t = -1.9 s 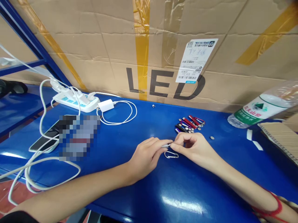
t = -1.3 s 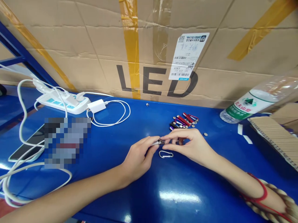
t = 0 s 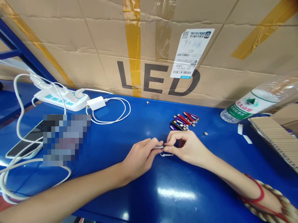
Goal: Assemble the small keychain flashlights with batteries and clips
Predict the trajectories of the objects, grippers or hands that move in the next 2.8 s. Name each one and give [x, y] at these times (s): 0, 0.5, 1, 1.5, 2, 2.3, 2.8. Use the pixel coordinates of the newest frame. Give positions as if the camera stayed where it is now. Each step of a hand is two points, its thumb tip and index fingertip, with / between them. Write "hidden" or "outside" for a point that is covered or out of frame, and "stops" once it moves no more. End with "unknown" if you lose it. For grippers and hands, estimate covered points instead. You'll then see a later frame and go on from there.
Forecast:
small flashlight end cap: [163, 147] [164, 145] [165, 143] [167, 145] [166, 138] [172, 143] [172, 143]
small silver button battery: [148, 103] [148, 103] [148, 103] [148, 103] [148, 103] [148, 103] [149, 111]
left hand: [160, 147]/[160, 152] [160, 147]/[166, 144] [160, 144]/[165, 142] [159, 145]/[166, 145] [158, 144]/[161, 140] [158, 149]/[162, 146] [162, 158]/[164, 152]
right hand: [162, 147]/[169, 152] [160, 146]/[171, 150] [165, 145]/[162, 143] [166, 146]/[167, 146] [168, 138]/[167, 135] [153, 120]/[150, 114] [149, 110]/[148, 112]

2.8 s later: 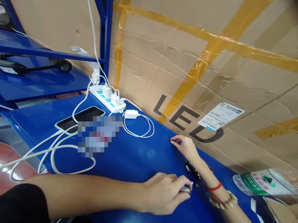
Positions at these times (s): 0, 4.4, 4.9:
silver flashlight body: [186, 188] [167, 182] [167, 182]
small silver button battery: [170, 141] [191, 204] [191, 204]

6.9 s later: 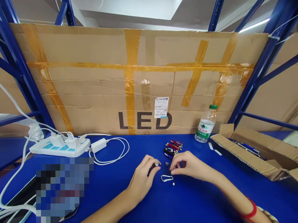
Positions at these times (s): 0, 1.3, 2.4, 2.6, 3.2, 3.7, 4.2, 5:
silver flashlight body: [155, 165] [160, 171] [158, 166] [157, 167] [157, 167] [155, 167] [156, 167] [158, 168]
small silver button battery: [174, 184] [162, 167] hidden hidden [162, 168] [159, 166] hidden hidden
left hand: [158, 165]/[162, 166] [164, 174]/[162, 174] [159, 169]/[159, 170] stops
right hand: [169, 173]/[170, 172] [163, 168]/[159, 164] [165, 164]/[164, 164] [165, 166]/[163, 167] [164, 170]/[162, 169] [161, 168]/[159, 168] [175, 172]/[171, 165] [168, 164]/[165, 162]

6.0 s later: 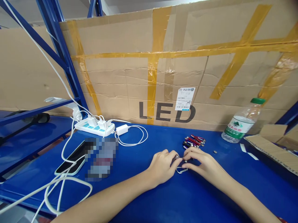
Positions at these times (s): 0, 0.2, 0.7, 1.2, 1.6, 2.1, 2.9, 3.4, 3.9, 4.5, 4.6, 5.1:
silver flashlight body: [176, 157] [176, 157] [175, 157] [175, 152] [177, 153] [178, 156] [180, 157] [179, 156] [179, 156] [180, 161] stops
small flashlight end cap: [185, 161] [186, 163] [184, 158] [183, 154] [185, 151] [183, 156] [187, 155] [186, 156] [185, 157] [186, 162] stops
left hand: [180, 159]/[178, 160] [179, 158]/[178, 160] [179, 158]/[178, 160] [174, 153]/[178, 156] [178, 154]/[180, 156] [179, 157]/[183, 156] [179, 158]/[182, 158] [179, 156]/[183, 157] [180, 157]/[183, 159] [180, 162]/[184, 166] stops
right hand: [182, 164]/[185, 164] [182, 168]/[184, 166] [180, 170]/[178, 169] [186, 156]/[177, 152] [186, 153]/[184, 150] [183, 157]/[182, 156] [186, 154]/[190, 158] [194, 148]/[193, 161] [186, 159]/[183, 158] [186, 161]/[188, 168] [186, 162]/[188, 169] [183, 165]/[191, 172]

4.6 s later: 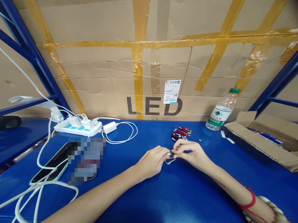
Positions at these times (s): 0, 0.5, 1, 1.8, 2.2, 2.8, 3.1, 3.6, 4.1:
small flashlight end cap: [171, 154] [172, 155] [170, 152] [170, 150] [170, 149] [169, 148] [169, 148] [171, 152] [171, 154]
left hand: [168, 155]/[171, 158] [168, 154]/[171, 158] [167, 150]/[170, 152] [168, 151]/[170, 152] [167, 151]/[169, 152] [167, 151]/[169, 150] [168, 152]/[170, 150] [168, 153]/[171, 156] [168, 155]/[171, 156]
right hand: [172, 153]/[174, 159] [170, 156]/[177, 161] [169, 151]/[177, 157] [170, 152]/[175, 154] [170, 151]/[173, 153] [170, 150]/[169, 151] [170, 151]/[167, 147] [171, 154]/[174, 156] [169, 156]/[174, 161]

